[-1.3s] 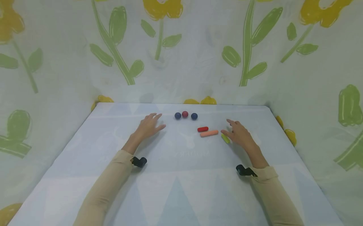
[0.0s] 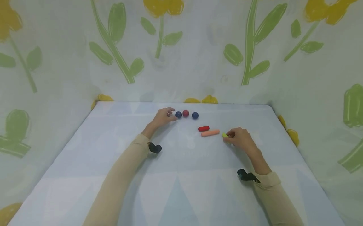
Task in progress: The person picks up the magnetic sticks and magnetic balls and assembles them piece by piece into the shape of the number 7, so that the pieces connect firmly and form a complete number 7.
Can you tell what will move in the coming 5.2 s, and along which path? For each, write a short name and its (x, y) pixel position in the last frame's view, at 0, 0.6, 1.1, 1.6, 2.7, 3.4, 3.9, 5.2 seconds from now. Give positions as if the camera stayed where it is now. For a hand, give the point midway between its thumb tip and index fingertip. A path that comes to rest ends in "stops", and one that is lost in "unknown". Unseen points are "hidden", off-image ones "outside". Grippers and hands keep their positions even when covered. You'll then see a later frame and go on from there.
dark blue magnetic ball: (179, 115) (179, 115) (179, 115) (178, 116) (181, 121) stops
lime green magnetic stick: (225, 136) (226, 136) (226, 136) (226, 136) (226, 136) (225, 135) (219, 128) (198, 122)
left hand: (175, 115) (179, 114) (179, 114) (179, 115) (181, 122) stops
right hand: (226, 138) (226, 139) (226, 139) (226, 139) (226, 139) (225, 137) (218, 130) (196, 123)

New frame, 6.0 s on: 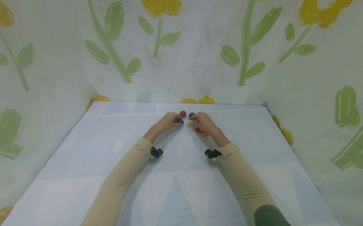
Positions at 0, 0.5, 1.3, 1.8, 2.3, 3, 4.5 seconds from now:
right hand: (189, 123) (186, 123) (187, 124) (194, 121) (193, 116) (190, 116) (195, 118)

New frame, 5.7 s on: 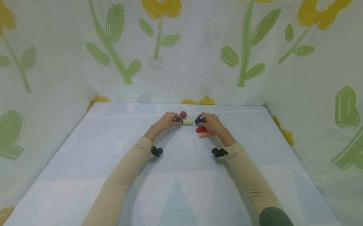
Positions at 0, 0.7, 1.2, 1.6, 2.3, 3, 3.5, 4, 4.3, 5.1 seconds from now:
short red magnetic stick: (201, 130) (201, 130) (201, 130) (201, 130) (201, 130) (201, 130) (205, 129) (207, 128) (208, 128) (213, 127)
right hand: (197, 121) (196, 122) (196, 122) (195, 122) (199, 122) (201, 129) (206, 128) (208, 127) (210, 127) (215, 127)

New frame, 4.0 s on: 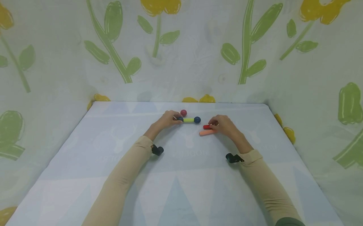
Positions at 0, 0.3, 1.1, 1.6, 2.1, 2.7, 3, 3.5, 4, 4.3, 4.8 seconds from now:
short red magnetic stick: (208, 127) (208, 127) (213, 125) (215, 125) hidden hidden hidden hidden hidden hidden hidden
right hand: (209, 126) (210, 125) (215, 125) (216, 124) (206, 129) (203, 133) (203, 133) (203, 129) (200, 126) stops

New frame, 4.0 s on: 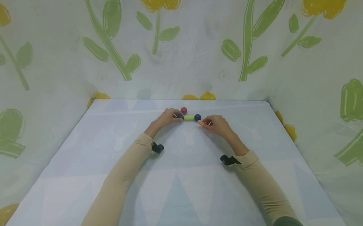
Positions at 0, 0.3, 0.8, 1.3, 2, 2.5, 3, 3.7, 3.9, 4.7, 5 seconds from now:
left hand: (181, 118) (182, 118) (181, 118) (181, 118) (181, 118) (181, 118) (181, 118) (181, 117) (179, 116) (191, 129) (196, 126)

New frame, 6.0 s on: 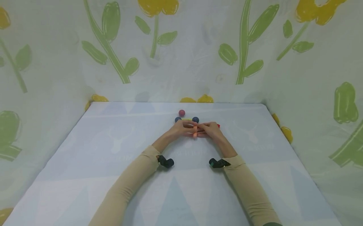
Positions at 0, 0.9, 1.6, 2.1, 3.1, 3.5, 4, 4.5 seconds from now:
short red magnetic stick: (218, 126) (218, 126) (218, 126) (213, 124) stops
right hand: (197, 126) (201, 129) (213, 123) (212, 124) (212, 125) (212, 126) stops

